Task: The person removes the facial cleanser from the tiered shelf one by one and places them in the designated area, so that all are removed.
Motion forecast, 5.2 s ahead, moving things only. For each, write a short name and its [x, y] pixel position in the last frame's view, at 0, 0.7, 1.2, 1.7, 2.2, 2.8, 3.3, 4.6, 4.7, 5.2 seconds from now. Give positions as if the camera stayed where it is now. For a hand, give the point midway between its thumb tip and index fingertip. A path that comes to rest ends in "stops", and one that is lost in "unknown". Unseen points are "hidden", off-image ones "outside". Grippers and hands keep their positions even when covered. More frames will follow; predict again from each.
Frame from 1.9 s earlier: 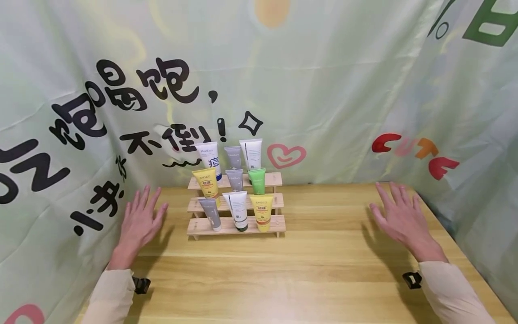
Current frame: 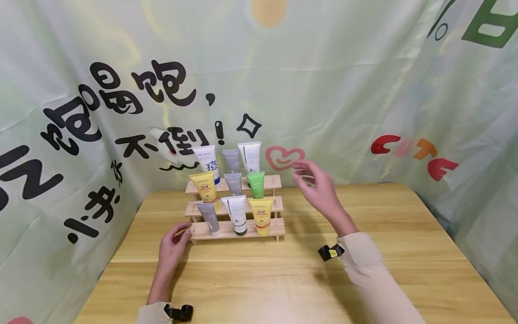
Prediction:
white tube with dark green cap: [251, 160] [251, 160] [251, 160] [251, 160] [251, 160] [262, 154] [274, 163] [304, 192] [306, 193] [310, 194]
right hand: [297, 169] [275, 157] [262, 154] [256, 156] [255, 158] [266, 151] [276, 156] [312, 183] [314, 187] [317, 191]

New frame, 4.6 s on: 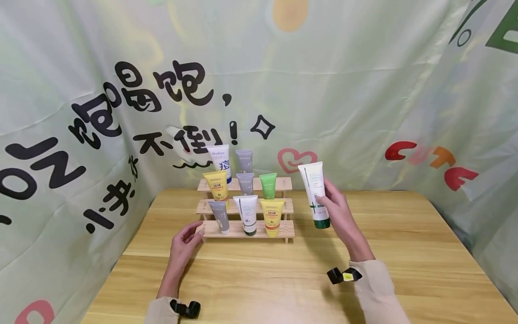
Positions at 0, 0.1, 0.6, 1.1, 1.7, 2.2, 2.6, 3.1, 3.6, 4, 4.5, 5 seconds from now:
white tube with dark green cap: [316, 194] [317, 196] [322, 196] [318, 199] [312, 205] [311, 209] [311, 210] [309, 213] [306, 212] [302, 211] [302, 212] [307, 212]
right hand: [324, 186] [326, 190] [329, 194] [327, 199] [318, 203] [315, 208] [315, 208] [315, 210] [312, 209] [310, 209] [311, 209] [311, 194]

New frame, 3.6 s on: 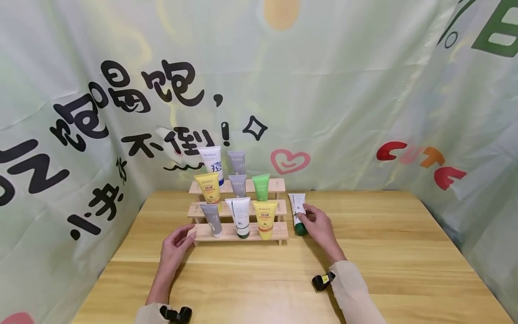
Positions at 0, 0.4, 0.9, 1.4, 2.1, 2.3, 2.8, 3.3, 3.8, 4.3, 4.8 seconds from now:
small gray tube: [238, 165] [238, 165] [238, 165] [238, 165] [238, 165] [238, 165] [238, 165] [238, 165] [239, 164] [246, 157] [265, 152]
right hand: [306, 210] [304, 210] [305, 210] [304, 195] [278, 165] [269, 159] [253, 152] [243, 155] [244, 160] [252, 147] [273, 139]

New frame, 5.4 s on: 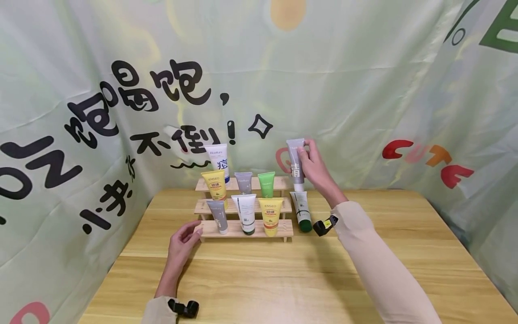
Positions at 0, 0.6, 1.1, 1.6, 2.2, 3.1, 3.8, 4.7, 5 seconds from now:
small gray tube: [297, 163] [310, 178] [315, 182] [320, 189] [321, 198] [318, 207] [316, 209] [315, 199] [315, 199]
right hand: [304, 146] [311, 166] [319, 176] [328, 185] [331, 199] [327, 208] [328, 209] [328, 199] [316, 188]

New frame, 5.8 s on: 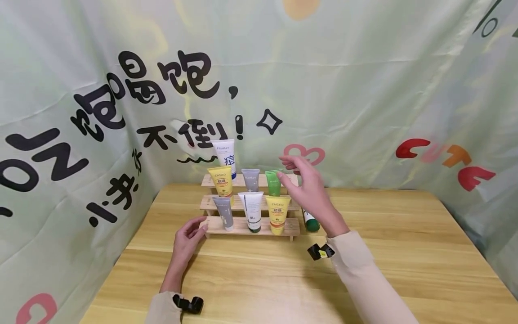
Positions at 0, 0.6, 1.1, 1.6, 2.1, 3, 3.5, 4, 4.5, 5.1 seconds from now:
white and blue tube: [227, 158] [227, 158] [227, 158] [226, 159] [226, 159] [234, 132] [252, 116] [282, 113] [310, 138] [304, 161]
right hand: [283, 166] [258, 148] [242, 146] [233, 146] [231, 152] [241, 122] [261, 100] [294, 92] [319, 120] [305, 153]

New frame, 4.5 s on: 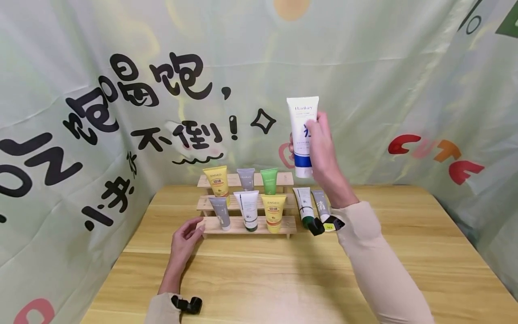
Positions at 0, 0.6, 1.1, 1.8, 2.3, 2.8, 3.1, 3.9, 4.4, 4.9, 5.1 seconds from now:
white and blue tube: [303, 137] [298, 159] [317, 171] [329, 185] [342, 185] [347, 190] [344, 195] [342, 204] stops
right hand: [311, 119] [299, 151] [321, 164] [336, 183] [352, 183] [358, 190] [356, 195] [351, 204] [352, 207] stops

